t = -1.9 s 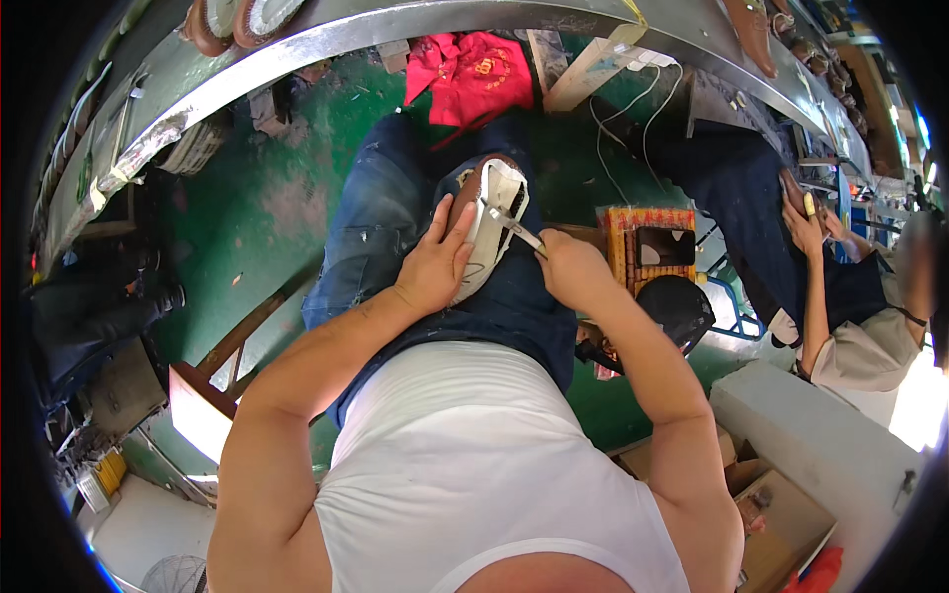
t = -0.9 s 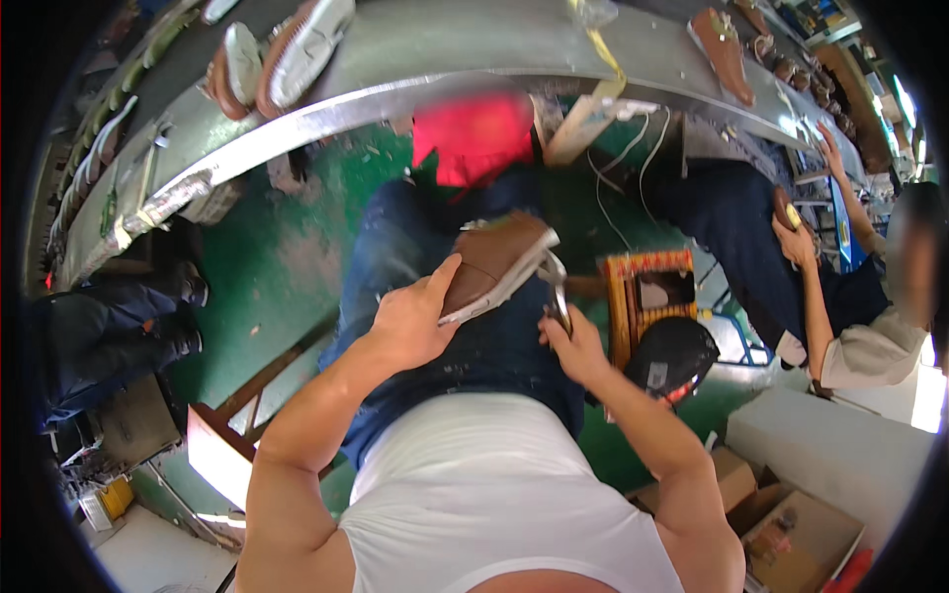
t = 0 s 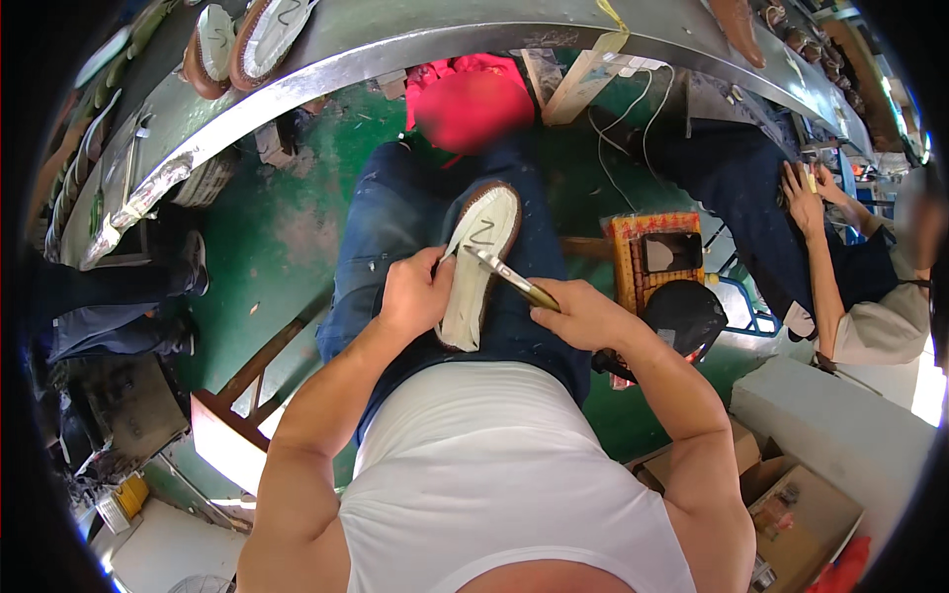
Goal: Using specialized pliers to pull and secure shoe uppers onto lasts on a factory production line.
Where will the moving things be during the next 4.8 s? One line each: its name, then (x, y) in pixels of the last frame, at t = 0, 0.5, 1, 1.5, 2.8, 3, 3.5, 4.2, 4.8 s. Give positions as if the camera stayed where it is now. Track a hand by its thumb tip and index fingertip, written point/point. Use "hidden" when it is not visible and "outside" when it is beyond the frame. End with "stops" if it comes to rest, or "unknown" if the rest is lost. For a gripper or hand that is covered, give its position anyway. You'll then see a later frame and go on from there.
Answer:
metal lasting pliers: (512, 277) (535, 260) (496, 268) (493, 275) (501, 305) (513, 311) (514, 313) (511, 268) (522, 271)
brown shoe on last: (477, 264) (498, 265) (475, 272) (467, 265) (473, 267) (479, 268) (484, 259) (476, 262) outside
left hand: (451, 259)/(447, 249) (473, 253)/(472, 244) (437, 240)/(463, 238) (458, 235)/(462, 220) (482, 242)/(477, 230) (478, 281)/(461, 231) (481, 277)/(455, 235) (468, 293)/(452, 251) outside
right hand: (536, 314)/(534, 302) (563, 295)/(568, 285) (512, 295)/(531, 291) (491, 296)/(495, 314) (517, 322)/(534, 313) (530, 330)/(549, 335) (533, 334)/(550, 332) (522, 293)/(533, 301) (532, 275)/(524, 297)

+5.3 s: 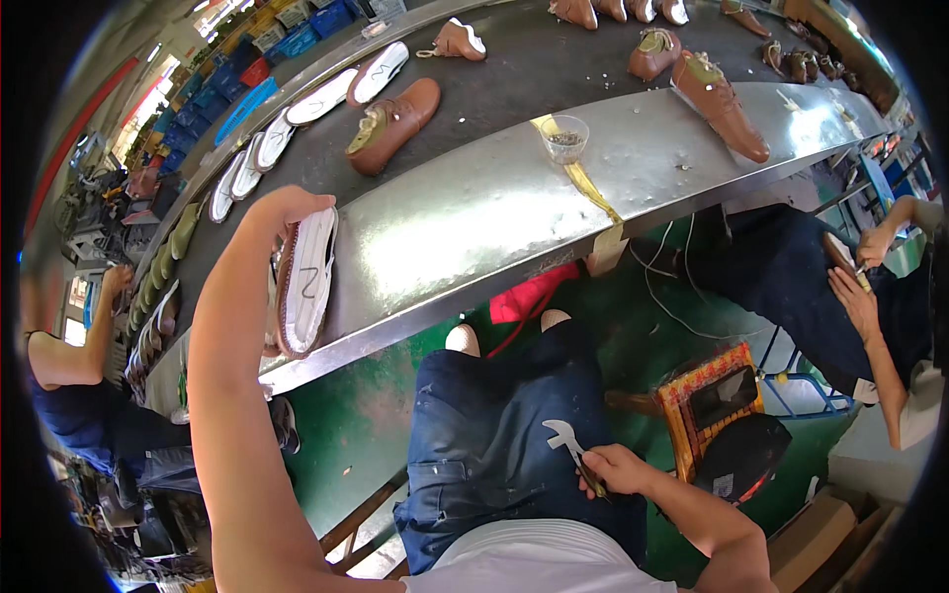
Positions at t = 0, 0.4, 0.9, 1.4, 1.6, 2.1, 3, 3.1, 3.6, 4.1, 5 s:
metal lasting pliers: (575, 454) (583, 452) (558, 467) (531, 461) (513, 433) (515, 419) (592, 454) (582, 447) (564, 416) (561, 477) (554, 448)
brown shoe on last: (305, 279) (335, 390) (490, 481) (495, 481) (487, 476) (482, 475) (454, 523) (456, 525) (524, 469) (537, 461) (530, 462)
left hand: (336, 201)/(310, 220) (298, 255)/(332, 250) (477, 432)/(460, 394) (486, 435)/(473, 399) (469, 426)/(459, 402) (457, 435)/(458, 394) (489, 534)/(408, 516) (490, 538)/(411, 514) (508, 455)/(513, 435) (533, 488)/(516, 436) (504, 448)/(508, 430)
right hand: (585, 455)/(581, 477) (588, 453)/(583, 471) (567, 501)/(566, 487) (538, 480)/(548, 491) (527, 458)/(540, 448) (521, 437)/(528, 424) (580, 500)/(579, 466) (561, 499)/(568, 459) (550, 454)/(560, 429) (587, 496)/(581, 469) (574, 462)/(578, 445)

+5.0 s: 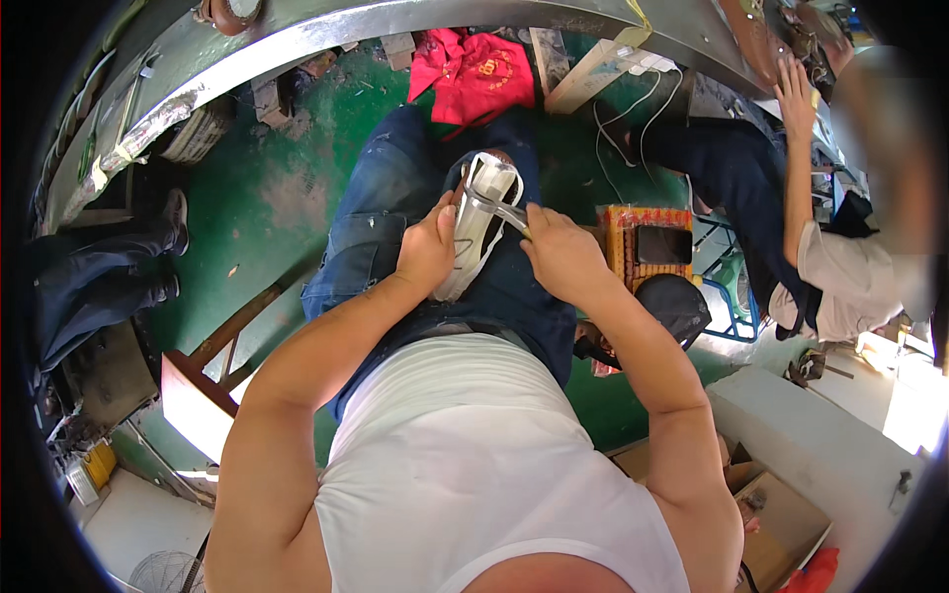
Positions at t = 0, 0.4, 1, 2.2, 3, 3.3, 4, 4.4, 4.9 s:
metal lasting pliers: (507, 215) (533, 212) (558, 211) (526, 242) (526, 238) (531, 187) (495, 263) (510, 280) (516, 285)
left hand: (445, 208)/(449, 196) (473, 234)/(478, 190) (446, 275)/(440, 202) (475, 236)/(461, 238) (485, 208)/(472, 191) (491, 211)/(467, 194) (493, 211)/(478, 201) (487, 243)/(473, 195) (465, 275)/(448, 222)
right hand: (525, 237)/(535, 218) (541, 244)/(553, 242) (553, 231)/(546, 244) (533, 266)/(542, 281) (547, 266)/(523, 270) (541, 212)/(540, 229) (512, 283)/(528, 278) (529, 307)/(546, 304) (533, 305)/(552, 306)

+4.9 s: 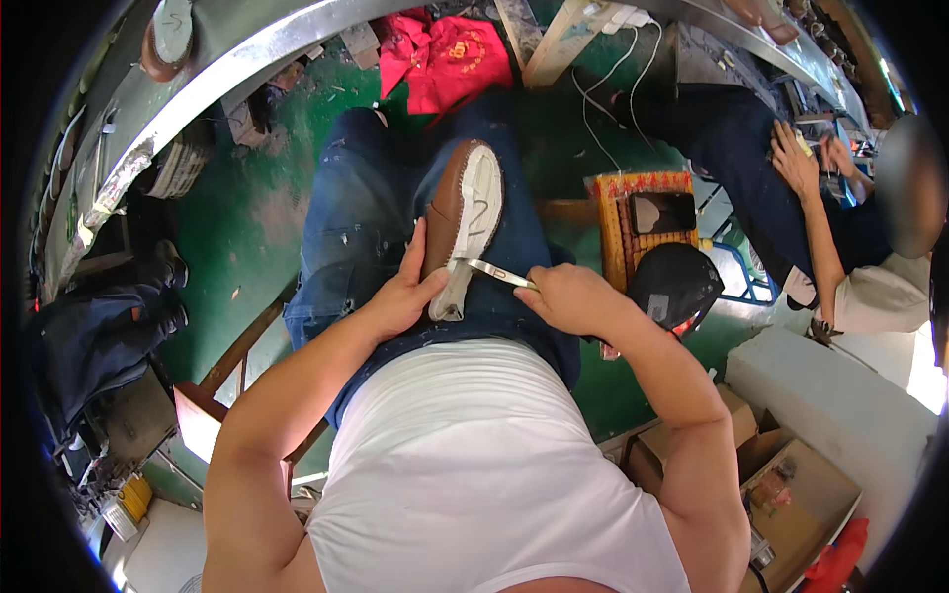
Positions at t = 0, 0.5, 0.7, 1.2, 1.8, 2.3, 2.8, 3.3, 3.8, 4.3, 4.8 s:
metal lasting pliers: (501, 274) (487, 252) (527, 249) (516, 222) (519, 167) (542, 173) (508, 179) (509, 231) (509, 223) (522, 187) (519, 191)
brown shoe on last: (463, 230) (463, 227) (409, 203) outside outside outside outside outside outside hidden hidden
brown shoe on last: (168, 37) (168, 37) (168, 37) (168, 37) (168, 37) (168, 37) (168, 37) (168, 37) (152, 66) (426, 214) (432, 215)
left hand: (446, 269)/(423, 216) (453, 271)/(422, 212) (377, 243)/(386, 197) outside outside outside outside outside/(235, 16) (140, 84)/(156, 83) (428, 222)/(402, 196) (459, 151)/(451, 131)
right hand: (521, 294)/(543, 292) (506, 278)/(524, 282) (535, 261)/(530, 281) (529, 224)/(520, 252) (532, 165)/(521, 195) (531, 147)/(524, 172) (522, 178)/(511, 213) (523, 233)/(513, 267) (522, 222)/(508, 253) (514, 221)/(511, 214) (494, 244)/(515, 222)

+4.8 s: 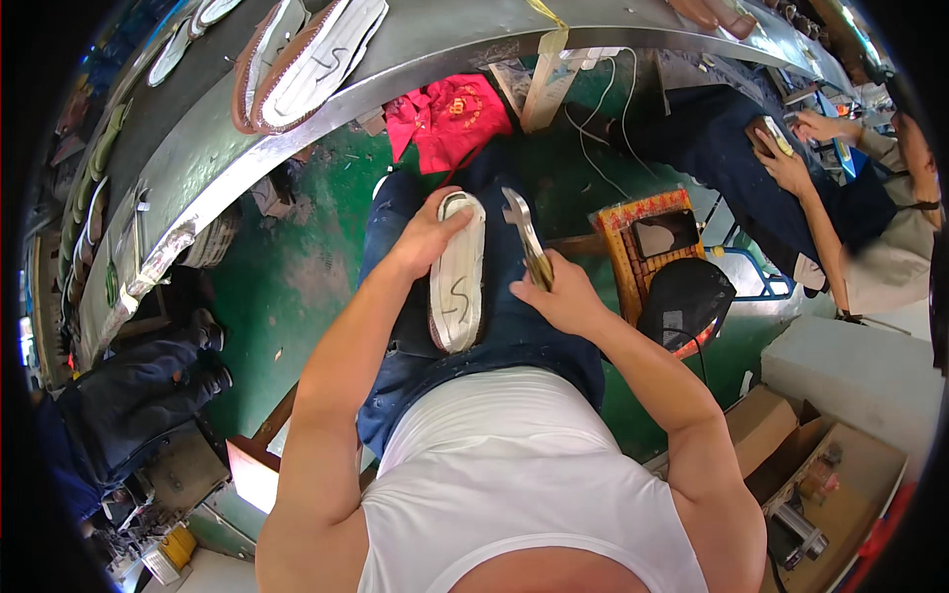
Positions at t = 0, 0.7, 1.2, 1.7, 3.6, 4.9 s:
metal lasting pliers: (529, 240) (448, 218) (456, 288) (474, 294) (453, 272) (509, 265)
brown shoe on last: (457, 271) (422, 293) (419, 298) (424, 293) (422, 296) (467, 281)
left hand: (472, 211)/(462, 192) (417, 269)/(400, 211) (387, 251)/(388, 216) (402, 247)/(394, 213) (398, 258)/(391, 228) (445, 295)/(446, 239)
right hand: (514, 290)/(531, 267) (451, 270)/(452, 246) (466, 328)/(456, 329) (493, 289)/(472, 304) (475, 297)/(478, 285) (497, 290)/(499, 278)

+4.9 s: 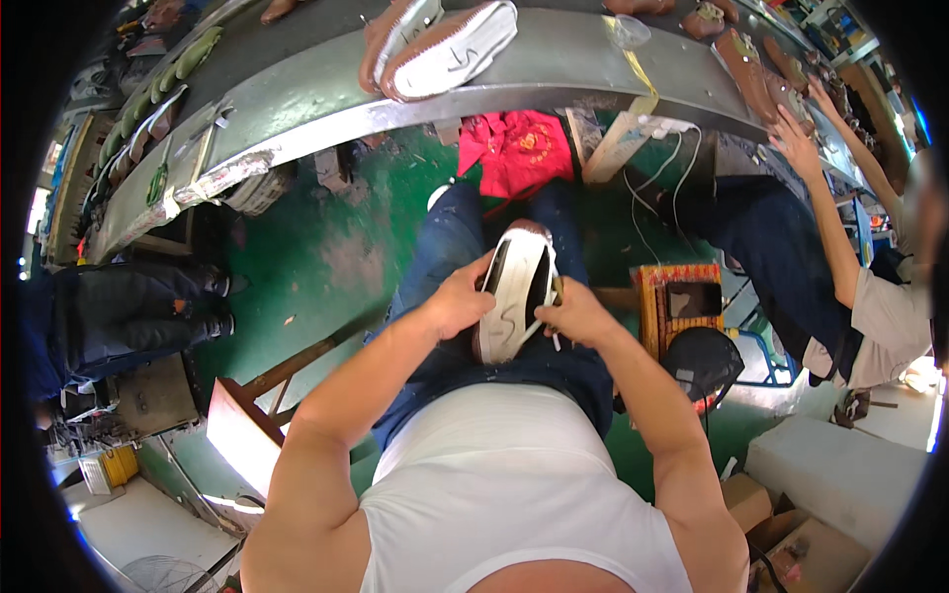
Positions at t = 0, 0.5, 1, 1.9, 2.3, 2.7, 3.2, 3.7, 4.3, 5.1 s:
metal lasting pliers: (553, 289) (543, 308) (539, 314) (535, 314) (547, 296) (537, 300) (551, 283) (560, 281) (546, 252) (599, 281)
brown shoe on last: (513, 292) (524, 288) (524, 287) (528, 287) (532, 285) (527, 284) (528, 274) (529, 276) (523, 277) (512, 233)
left hand: (490, 299)/(503, 250) (510, 332)/(504, 278) (511, 337)/(505, 275) (515, 337)/(509, 275) (514, 332)/(502, 266) (477, 258)/(509, 268) (493, 258)/(497, 257) (514, 283)/(522, 246) (521, 300)/(525, 256) (508, 229)/(484, 188)
right hand: (537, 308)/(540, 299) (578, 325)/(570, 295) (584, 321)/(578, 303) (560, 336)/(551, 313) (580, 318)/(574, 290) (558, 332)/(570, 321) (566, 306)/(573, 282) (575, 306)/(582, 303) (555, 271)/(571, 277) (604, 291)/(587, 299)

